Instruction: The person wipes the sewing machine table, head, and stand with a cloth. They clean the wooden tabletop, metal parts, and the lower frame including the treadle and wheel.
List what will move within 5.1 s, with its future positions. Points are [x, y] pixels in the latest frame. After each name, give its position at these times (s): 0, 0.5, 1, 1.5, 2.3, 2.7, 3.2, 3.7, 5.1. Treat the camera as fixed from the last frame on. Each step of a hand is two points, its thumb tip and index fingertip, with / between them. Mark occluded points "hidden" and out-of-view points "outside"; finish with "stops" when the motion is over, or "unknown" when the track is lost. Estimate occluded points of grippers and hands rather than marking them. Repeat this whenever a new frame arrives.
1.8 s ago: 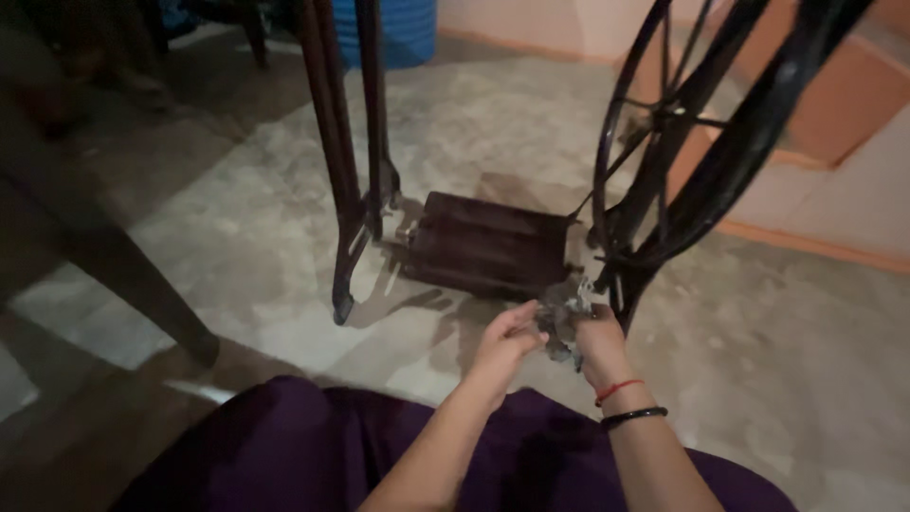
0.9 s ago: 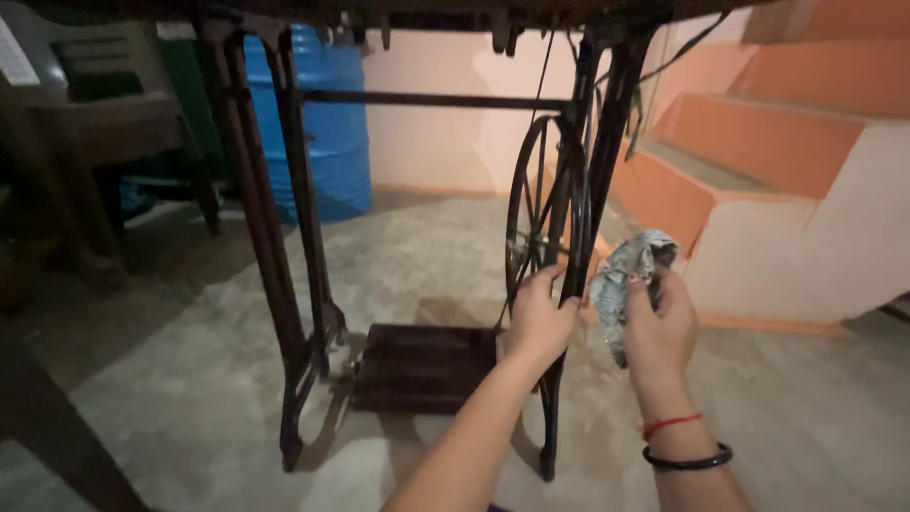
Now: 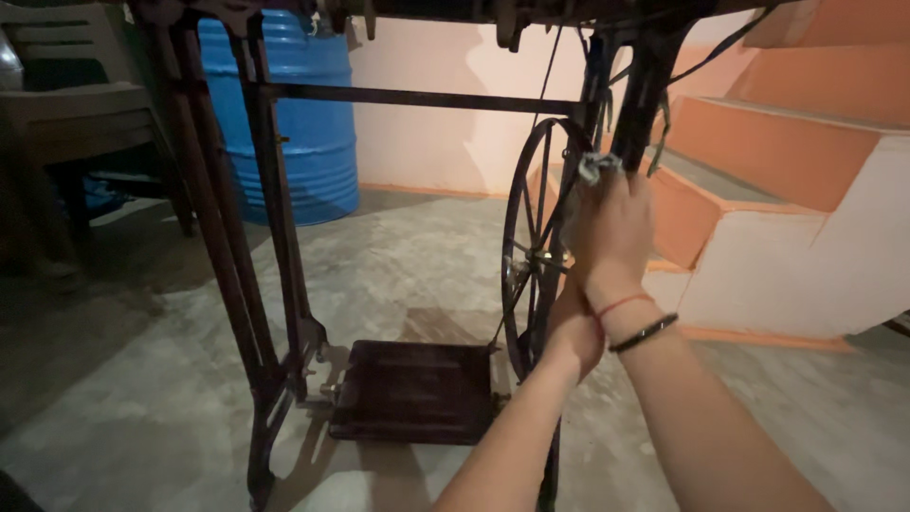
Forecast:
grey cleaning cloth: [587, 185] [593, 216] [593, 288] [598, 277] [596, 323] [595, 296] [573, 387] [586, 320] [581, 384]
left hand: [606, 289]/[597, 257] [592, 319]/[582, 288] [597, 348]/[590, 325] [590, 342]/[583, 317] [565, 370]/[564, 351] [563, 376]/[561, 371] [559, 392]/[558, 377] [573, 351]/[573, 342] [563, 391]/[553, 364]
right hand: [591, 184]/[600, 175] [590, 219]/[598, 210] [598, 294]/[612, 282] [604, 260]/[614, 246] [605, 298]/[607, 294] [605, 276]/[606, 270] [584, 364]/[587, 359] [599, 289]/[599, 291] [589, 357]/[593, 345]

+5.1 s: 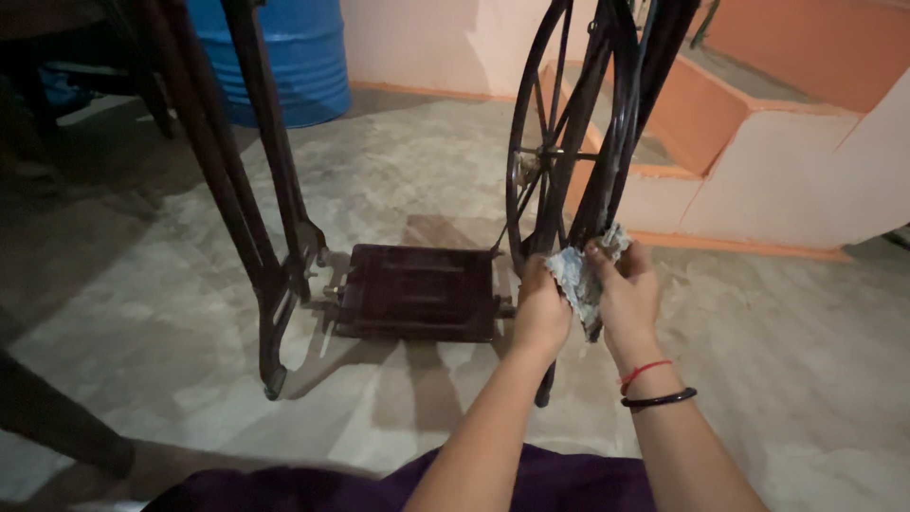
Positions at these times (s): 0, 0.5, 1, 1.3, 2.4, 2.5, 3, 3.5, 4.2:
grey cleaning cloth: [582, 276] [600, 207] [581, 234] [581, 257] [596, 191] [595, 202] [584, 254] [598, 220] [592, 229]
left hand: [562, 284]/[555, 258] [578, 260]/[583, 268] [569, 270]/[575, 264] [572, 279]/[575, 270] [580, 252]/[586, 255] [577, 259]/[585, 254] [569, 264]/[570, 251] [571, 275]/[571, 270] [578, 274]/[584, 264]
right hand: [593, 249]/[598, 238] [615, 170]/[612, 168] [600, 210]/[603, 209] [593, 240]/[600, 237] [616, 158]/[613, 157] [615, 174]/[614, 172] [592, 239]/[595, 234] [617, 186]/[618, 181] [608, 206]/[612, 206]

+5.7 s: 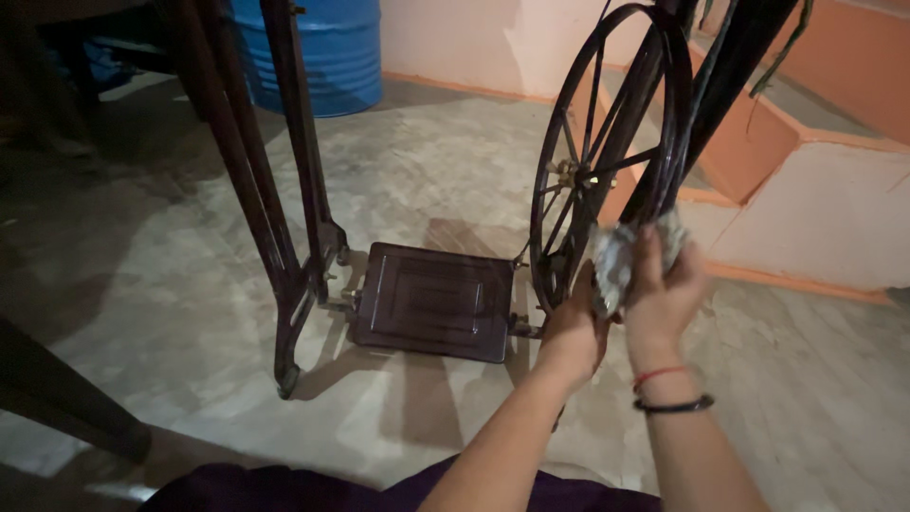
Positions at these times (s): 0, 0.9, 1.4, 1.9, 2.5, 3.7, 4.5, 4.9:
grey cleaning cloth: [626, 257] [643, 209] [633, 229] [615, 299] [651, 188] [633, 252] [622, 270] [621, 276]
left hand: [603, 305]/[587, 262] [600, 302]/[599, 308] [601, 300]/[604, 305] [599, 313]/[604, 293] [609, 299]/[612, 312] [606, 311]/[606, 300] [605, 293]/[608, 266] [602, 308]/[590, 277]
right hand: [646, 236]/[647, 232] [661, 176]/[662, 179] [649, 202]/[658, 197] [627, 283]/[624, 282] [671, 149]/[669, 159] [657, 220]/[652, 216] [638, 247]/[636, 251] [643, 251]/[640, 252]

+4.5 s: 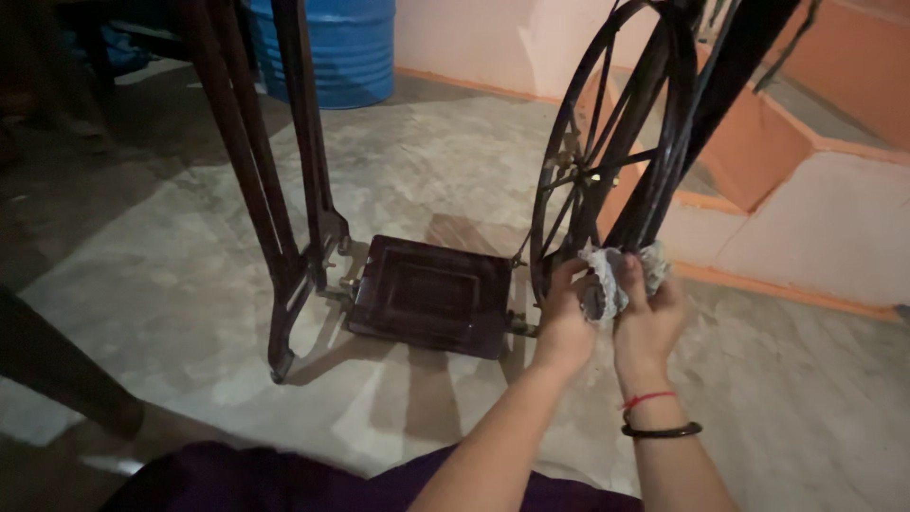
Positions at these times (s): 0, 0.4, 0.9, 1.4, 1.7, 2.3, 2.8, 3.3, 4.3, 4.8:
grey cleaning cloth: [614, 277] [613, 284] [655, 168] [622, 265] [599, 302] [645, 171] [618, 243] [599, 291] [627, 263] [603, 291]
left hand: [596, 300]/[601, 273] [593, 314]/[583, 283] [599, 303]/[600, 304] [588, 318]/[597, 308] [582, 305]/[590, 304] [604, 292]/[607, 301] [592, 302]/[597, 304] [574, 314]/[579, 296] [584, 315]/[589, 320] [584, 316]/[588, 299]
right hand: [630, 256]/[629, 260] [635, 260]/[633, 260] [686, 131]/[676, 138] [641, 246]/[644, 238] [610, 288]/[614, 291] [660, 129]/[665, 146] [634, 223]/[641, 223] [611, 271]/[606, 275] [634, 244]/[641, 239] [614, 267]/[614, 264]

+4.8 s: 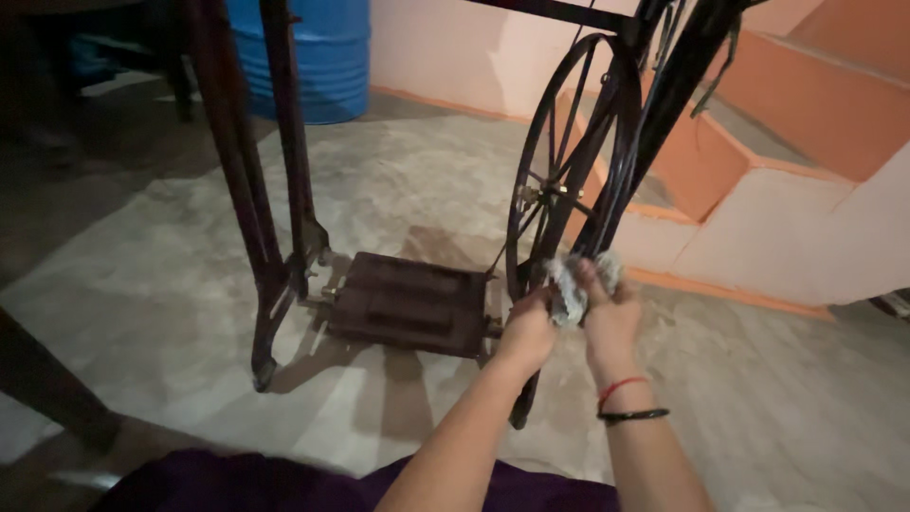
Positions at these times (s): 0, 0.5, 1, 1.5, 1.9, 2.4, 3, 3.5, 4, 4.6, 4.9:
grey cleaning cloth: [576, 286] [612, 180] [577, 296] [590, 296] [594, 164] [669, 158] hidden hidden [605, 192] [607, 184] [615, 165]
left hand: [559, 310]/[563, 295] [584, 281]/[578, 250] [553, 309]/[550, 279] [564, 316]/[568, 287] [597, 314]/[568, 294] [619, 252]/[625, 262] [610, 275]/[611, 284] [604, 274]/[609, 263] [617, 292]/[617, 272] [608, 272]/[604, 255] [597, 289]/[595, 276]
right hand: [585, 263]/[585, 261] [622, 151]/[636, 159] [581, 278]/[591, 279] [592, 282]/[634, 284] [617, 184]/[618, 164] [598, 184]/[613, 185] [594, 228]/[594, 212] [579, 225]/[592, 213] [563, 226]/[554, 206] [571, 227]/[548, 200] [573, 228]/[577, 220]

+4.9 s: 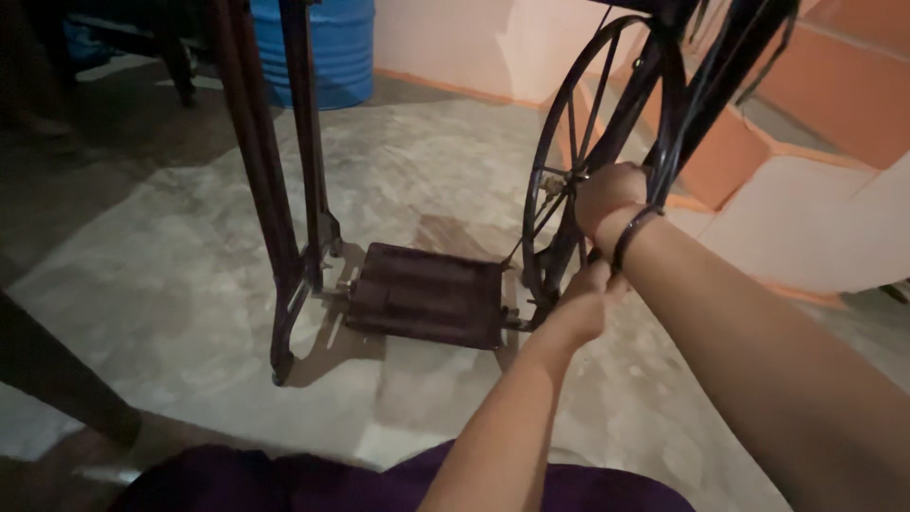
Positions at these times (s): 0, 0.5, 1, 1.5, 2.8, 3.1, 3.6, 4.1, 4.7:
grey cleaning cloth: [646, 149] [663, 115] [685, 74] [637, 140] [645, 266] [627, 232] [677, 134] [634, 144] [622, 164]
left hand: [628, 274]/[624, 261] [637, 290]/[610, 276] [661, 205]/[646, 205] [653, 262]/[645, 251] [584, 311]/[589, 305] [600, 314]/[598, 302] [637, 250]/[637, 255] [644, 267]/[643, 238] [640, 265]/[629, 251]
right hand: [602, 213]/[605, 205] [580, 186]/[584, 178] [608, 141]/[636, 124] [608, 194]/[610, 180] [590, 249]/[603, 239] [573, 254]/[576, 235] [607, 158]/[634, 117] [603, 196]/[608, 183] [588, 209]/[591, 186]

